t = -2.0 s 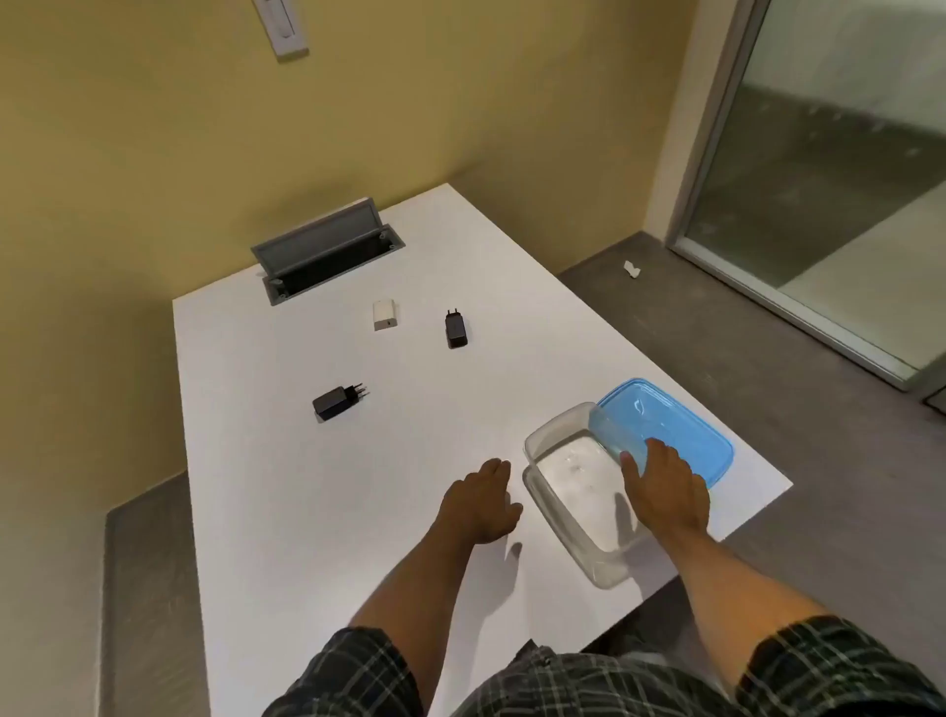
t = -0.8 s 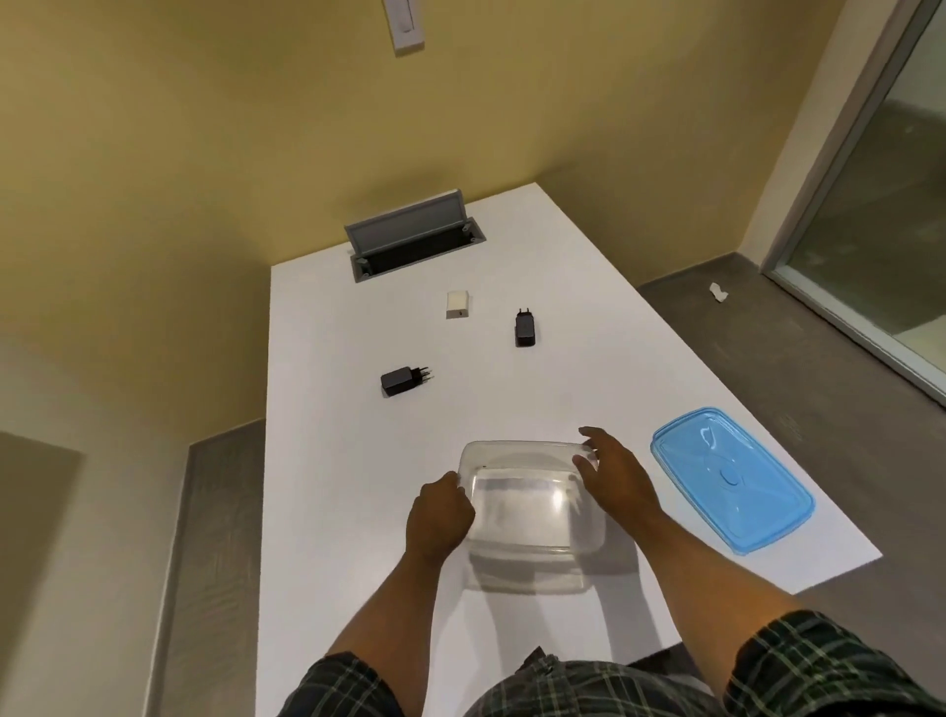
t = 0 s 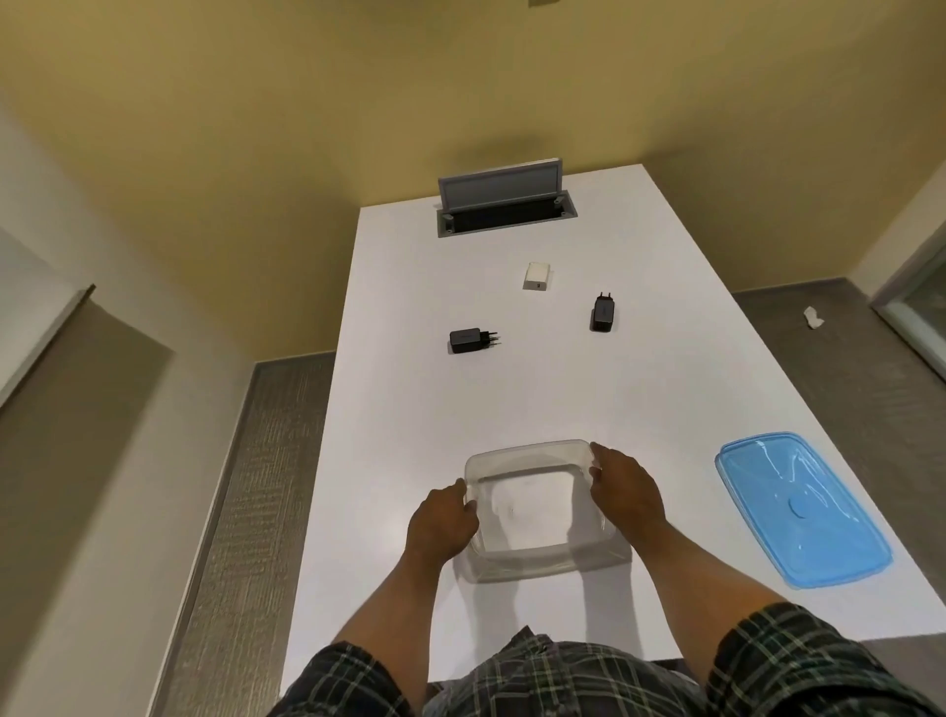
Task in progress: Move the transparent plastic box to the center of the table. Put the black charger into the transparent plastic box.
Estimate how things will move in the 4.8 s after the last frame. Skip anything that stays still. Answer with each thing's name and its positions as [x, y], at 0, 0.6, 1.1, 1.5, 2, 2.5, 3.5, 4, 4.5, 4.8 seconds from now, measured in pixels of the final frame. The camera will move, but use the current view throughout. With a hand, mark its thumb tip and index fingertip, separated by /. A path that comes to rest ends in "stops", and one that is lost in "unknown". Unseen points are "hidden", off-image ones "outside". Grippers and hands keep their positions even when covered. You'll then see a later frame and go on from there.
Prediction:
black charger: [470, 340] [470, 340] [470, 340] [470, 340] [470, 340] [469, 336] [471, 372] [485, 418] [501, 479] [491, 485]
left hand: [468, 502]/[468, 496] [458, 465]/[448, 449] [446, 424]/[425, 399] [441, 402]/[420, 372] [444, 398]/[423, 374] [445, 404]/[425, 382] [438, 452]/[427, 423] [450, 488]/[440, 459] [500, 559]/[468, 463] [488, 540]/[458, 454]
right hand: [602, 472]/[591, 460] [586, 444]/[600, 428] [542, 396]/[555, 376] [493, 380]/[505, 364] [464, 354]/[480, 326] [447, 337]/[457, 337] [466, 385]/[478, 379] [481, 437]/[487, 409] [500, 510]/[497, 480] [489, 513]/[497, 486]

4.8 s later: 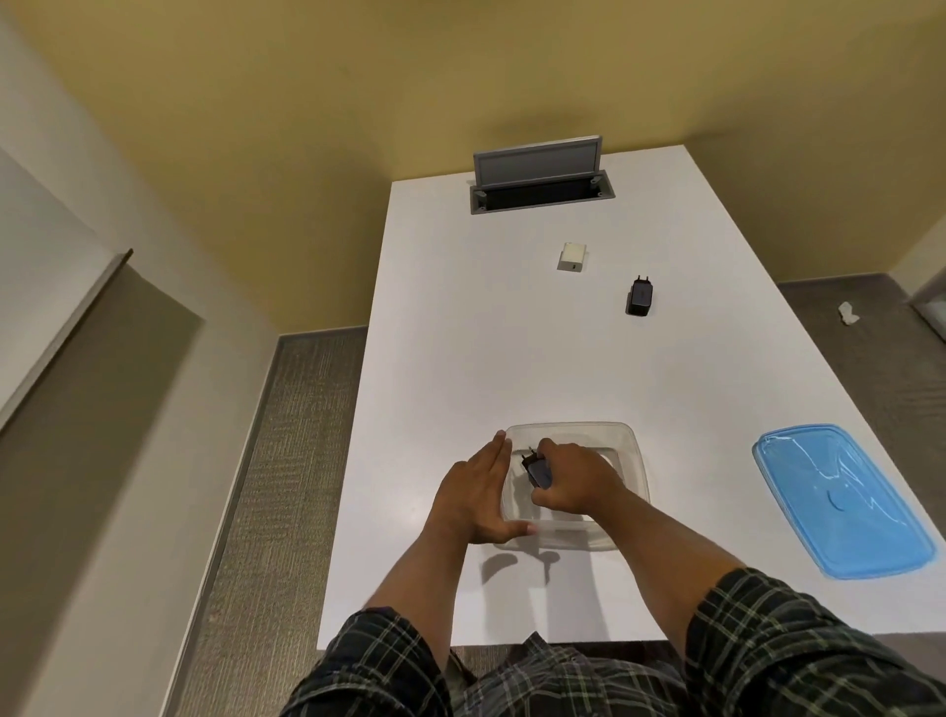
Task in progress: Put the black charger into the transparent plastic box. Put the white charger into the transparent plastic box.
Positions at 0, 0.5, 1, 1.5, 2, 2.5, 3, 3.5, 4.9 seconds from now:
black charger: [537, 469] [543, 472] [539, 488] [542, 497] stops
white charger: [572, 256] [572, 256] [572, 256] [572, 256] [572, 256] [572, 256] [572, 256] [572, 256] [584, 286]
left hand: [539, 524]/[508, 436] [554, 517]/[526, 435] [554, 535]/[525, 453] [552, 494]/[527, 427] [550, 426]/[519, 365] [548, 364]/[525, 324] [543, 341]/[525, 309] [546, 336]/[527, 309] [546, 331]/[528, 307]
right hand: [539, 497]/[547, 470] [547, 497]/[551, 458] [540, 502]/[546, 470] [549, 484]/[550, 477] [582, 386]/[591, 392] [589, 350]/[599, 333] [586, 309]/[595, 294] [573, 279]/[586, 255] [587, 302]/[575, 298]

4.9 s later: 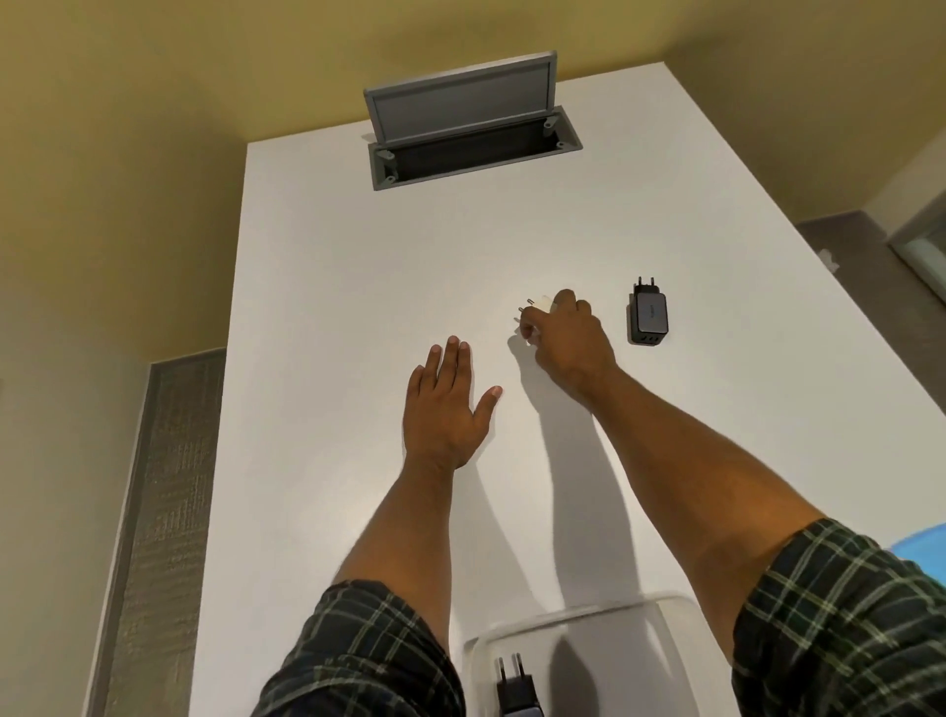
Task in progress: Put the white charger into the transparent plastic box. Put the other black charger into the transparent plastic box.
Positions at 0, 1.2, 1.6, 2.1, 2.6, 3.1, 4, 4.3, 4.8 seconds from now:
white charger: [541, 313] [581, 557] [607, 678] [597, 695] [576, 687] [563, 698] [570, 711] stops
left hand: [491, 391]/[459, 349] outside/[552, 600] outside/[547, 634] outside/[533, 626] outside/[533, 631] outside/[532, 626] [590, 616]/[530, 505] [596, 535]/[547, 451] [579, 463]/[550, 404]
right hand: [549, 339]/[530, 333] [632, 614]/[545, 602] outside/[555, 687] outside/[598, 671] [576, 715]/[582, 652] [573, 710]/[568, 656] [633, 551]/[632, 532] [657, 476]/[666, 434] [647, 365]/[655, 327]

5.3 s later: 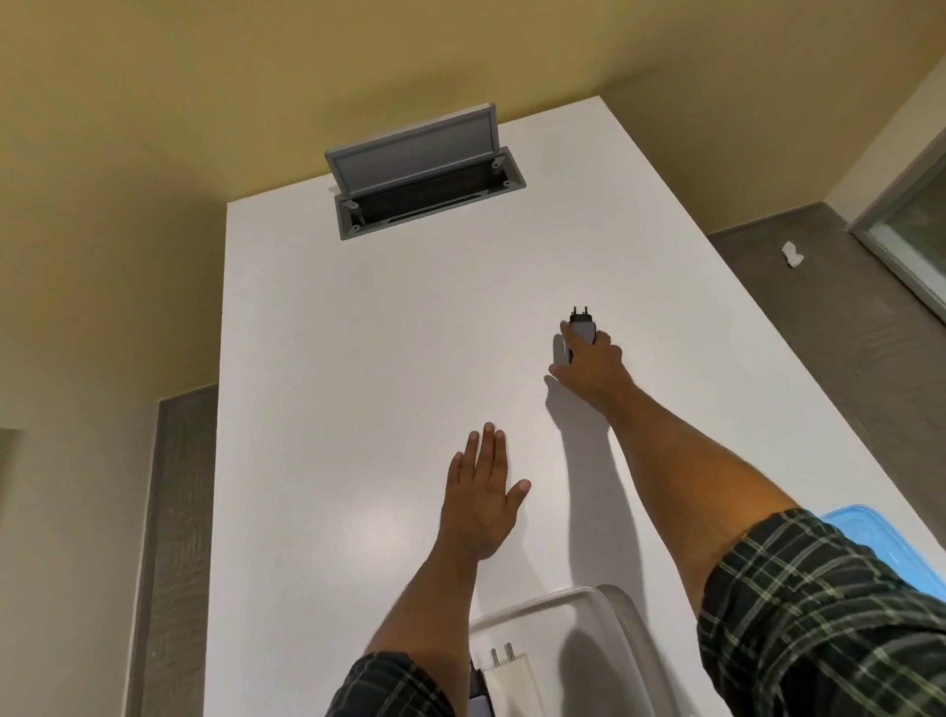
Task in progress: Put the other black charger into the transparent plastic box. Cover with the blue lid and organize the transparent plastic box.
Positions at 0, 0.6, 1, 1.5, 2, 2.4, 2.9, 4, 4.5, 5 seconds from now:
blue plastic lid: [882, 550] [882, 550] [882, 550] [882, 550] [882, 550] [882, 550] [882, 550] [882, 550] [882, 550] [811, 576]
black charger: [582, 334] [578, 365] [584, 417] [584, 521] [586, 686] [561, 681] [557, 670] hidden [580, 688] [580, 688]
left hand: [520, 479]/[495, 432] [516, 483]/[495, 436] [535, 534]/[512, 487] outside/[512, 591] outside/[501, 618] outside/[501, 611] outside/[497, 612] outside/[733, 612] outside/[827, 625] [913, 705]/[888, 617]
right hand: [556, 368]/[566, 328] [575, 386]/[566, 377] [585, 436]/[597, 421] [590, 583]/[593, 523] outside/[589, 687] outside/[576, 681] [561, 706]/[557, 640] [835, 684]/[833, 646] [910, 682]/outside [866, 657]/outside

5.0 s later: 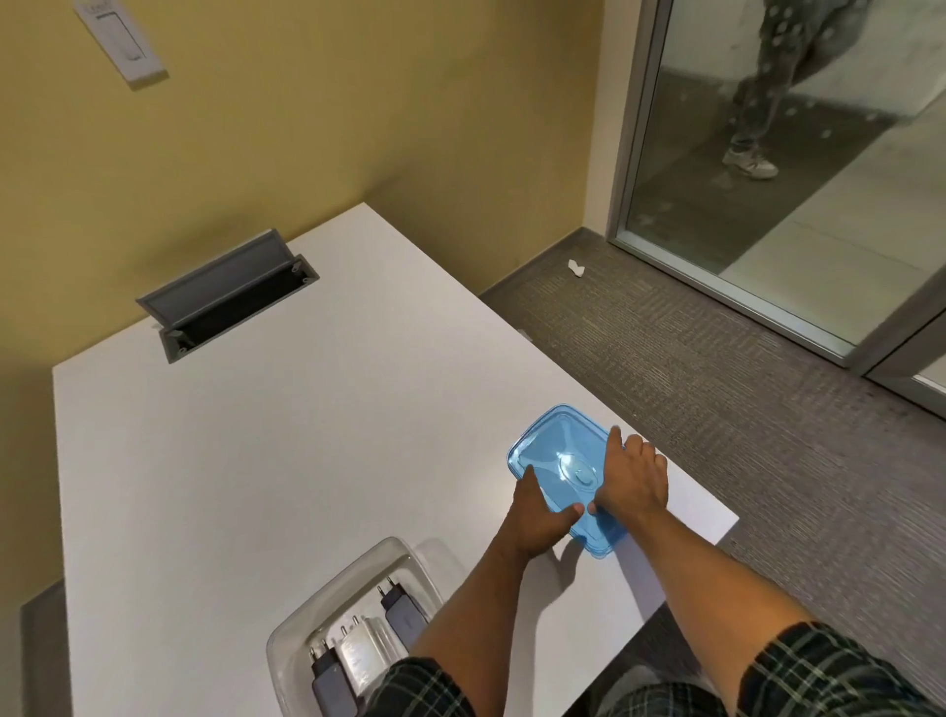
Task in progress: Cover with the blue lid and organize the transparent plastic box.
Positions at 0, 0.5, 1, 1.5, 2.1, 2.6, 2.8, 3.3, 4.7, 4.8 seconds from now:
transparent plastic box: [362, 639] [362, 639] [362, 639] [362, 639] [362, 639] [362, 639] [362, 639] [362, 639] [382, 638] [382, 637]
blue plastic lid: [576, 476] [513, 462] [405, 462] [333, 551] [364, 612] [364, 625] [367, 623] [362, 626] [377, 616] [376, 615]
left hand: [582, 510]/[563, 465] [440, 429]/[462, 449] [330, 504]/[339, 487] [246, 637]/[246, 592] [293, 706]/[276, 678] outside/[280, 672] outside/[273, 660] outside/[281, 673] outside/[257, 627] outside/[255, 627]
right hand: [584, 504]/[620, 426] [540, 458]/[526, 432] [478, 493]/[435, 444] [389, 514]/[372, 488] [391, 575]/[390, 523] [400, 617]/[380, 539] [398, 604]/[382, 534] [383, 588]/[388, 549] [394, 578]/[388, 527] [394, 578]/[388, 527]

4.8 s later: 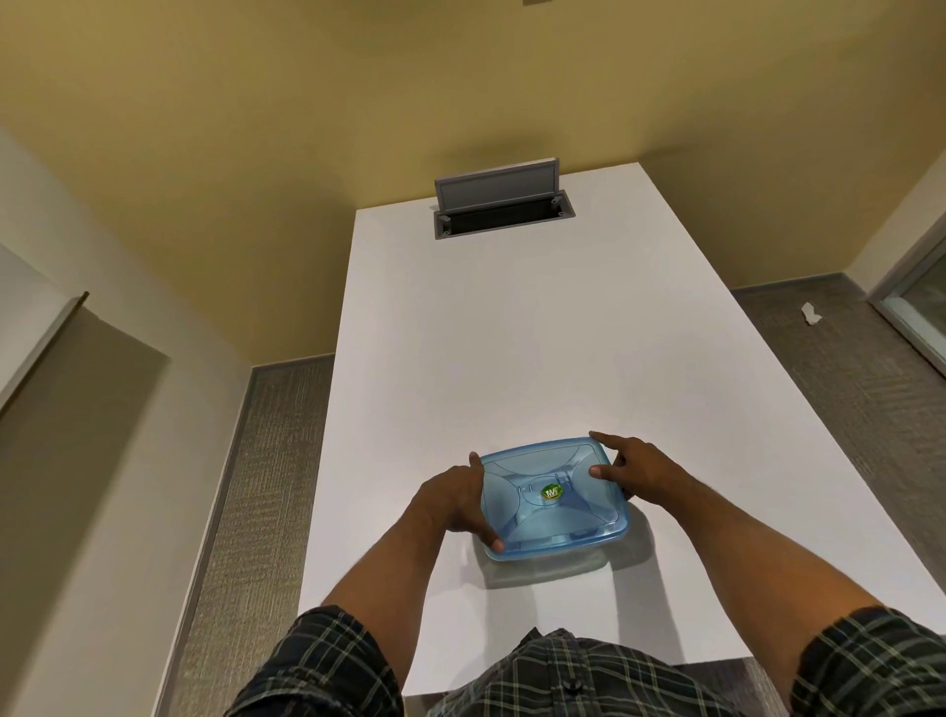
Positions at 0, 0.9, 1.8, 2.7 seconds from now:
left hand: [504, 550]/[470, 448] [481, 456]/[471, 479] [513, 524]/[485, 472] [493, 556]/[490, 440]
right hand: [589, 473]/[591, 435] [591, 477]/[593, 441] [589, 478]/[584, 439] [611, 541]/[588, 432]

